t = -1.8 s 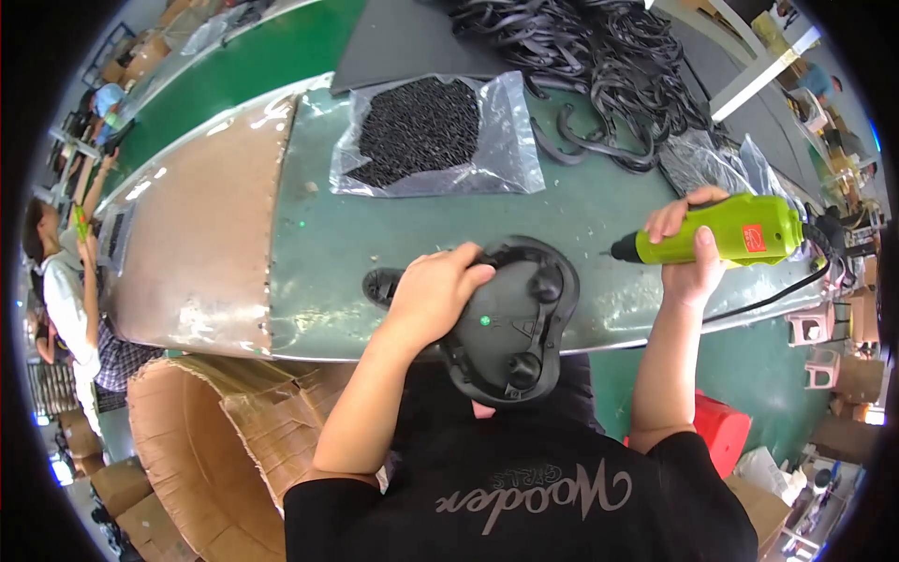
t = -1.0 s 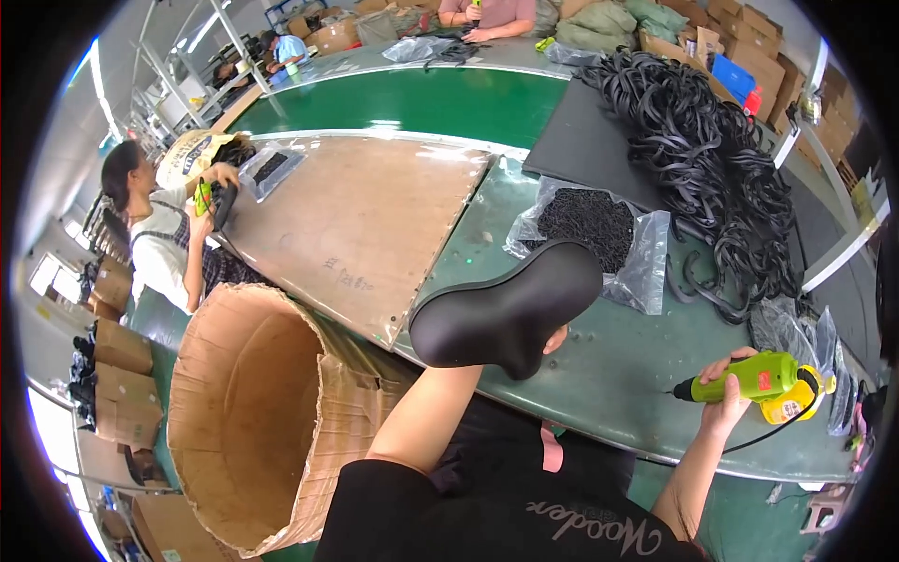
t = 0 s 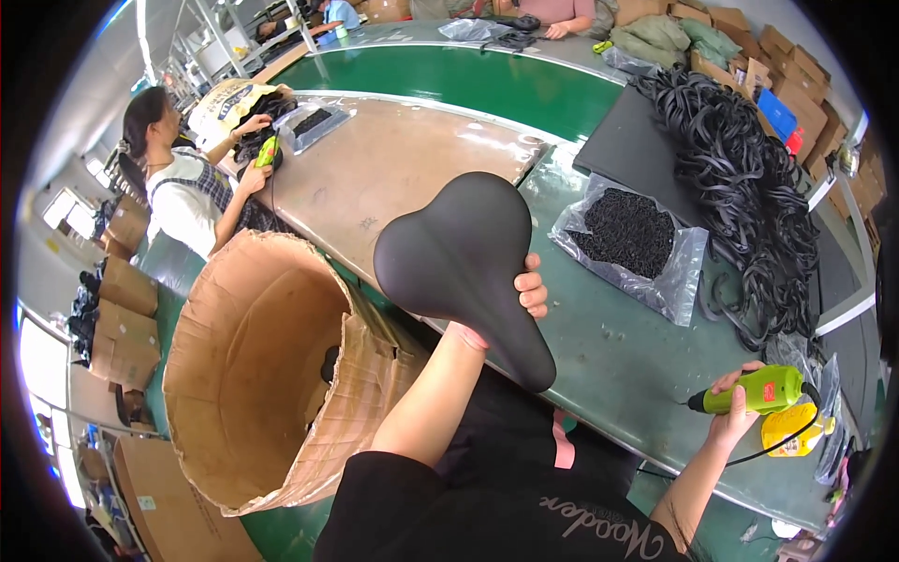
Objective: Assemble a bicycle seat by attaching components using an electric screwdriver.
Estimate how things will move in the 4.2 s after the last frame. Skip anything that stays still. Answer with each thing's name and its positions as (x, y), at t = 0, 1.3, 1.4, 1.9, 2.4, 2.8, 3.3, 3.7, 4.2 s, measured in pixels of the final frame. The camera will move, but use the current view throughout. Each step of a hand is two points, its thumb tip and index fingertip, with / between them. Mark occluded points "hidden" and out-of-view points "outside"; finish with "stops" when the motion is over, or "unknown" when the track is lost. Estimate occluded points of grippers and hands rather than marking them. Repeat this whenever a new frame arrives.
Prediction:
green electric screwdriver: (750, 392) (750, 388) (747, 378) (711, 404) (696, 410) (763, 423) (781, 406) (767, 424) (729, 389)
small black screw: hidden hidden hidden hidden hidden (622, 356) (642, 384) (634, 384) (643, 364)
left hand: (491, 248)/(530, 260) (470, 229)/(483, 226) (553, 225)/(557, 223) (627, 246)/(621, 238) (628, 228)/(630, 224) (622, 356)/(629, 353) (639, 362)/(650, 350) (639, 373)/(646, 362) (629, 361)/(645, 339)
right hand: (736, 386)/(747, 366) (735, 382)/(745, 362) (725, 375)/(736, 354) (677, 401)/(699, 377) (664, 407)/(691, 383) (778, 423)/(778, 397) (822, 430)/(820, 376) (787, 470)/(794, 416) (763, 396)/(752, 371)

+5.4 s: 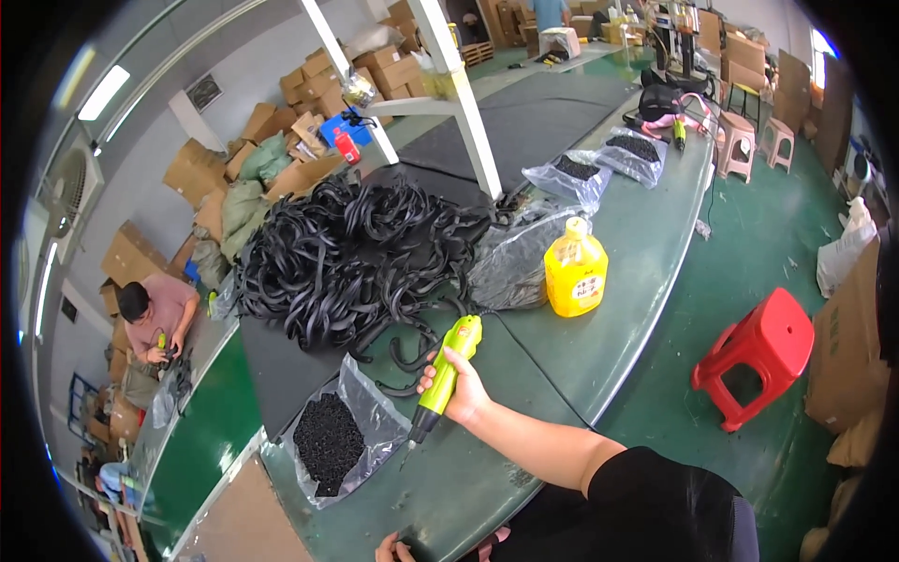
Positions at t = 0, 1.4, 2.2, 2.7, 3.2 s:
green electric screwdriver: (445, 375) (454, 375) (465, 368) stops
small black screw: (405, 455) hidden (444, 430) stops
left hand: (397, 545)/(391, 537) (388, 559)/(385, 556) (394, 551)/(390, 547) stops
right hand: (445, 349)/(433, 358) (456, 346)/(446, 352) (463, 335)/(453, 342) stops

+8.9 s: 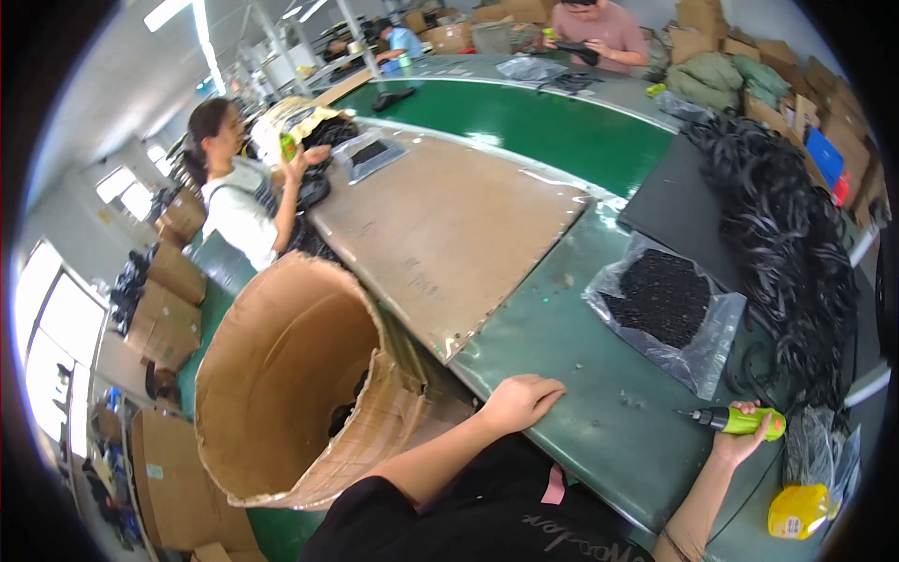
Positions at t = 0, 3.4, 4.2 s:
green electric screwdriver: (742, 421) (742, 404) (660, 488)
small black screw: (680, 412) (683, 315) (613, 400)
right hand: (768, 413)/(759, 404) (764, 510)/(803, 454) outside

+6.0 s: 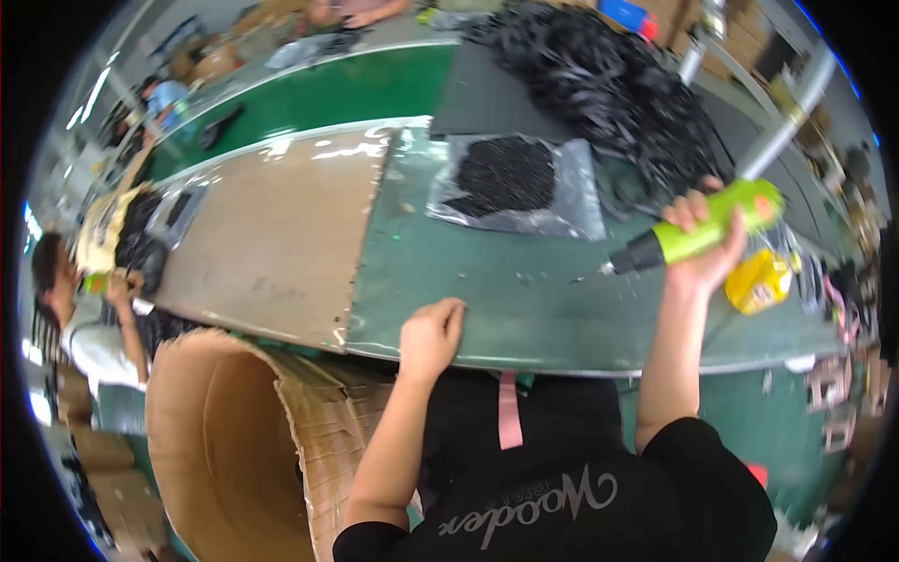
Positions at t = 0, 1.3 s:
green electric screwdriver: (695, 229) (560, 130)
left hand: (460, 310)/(458, 307) (305, 144)/(312, 149)
right hand: (738, 216)/(710, 188) (371, 176)/(364, 152)

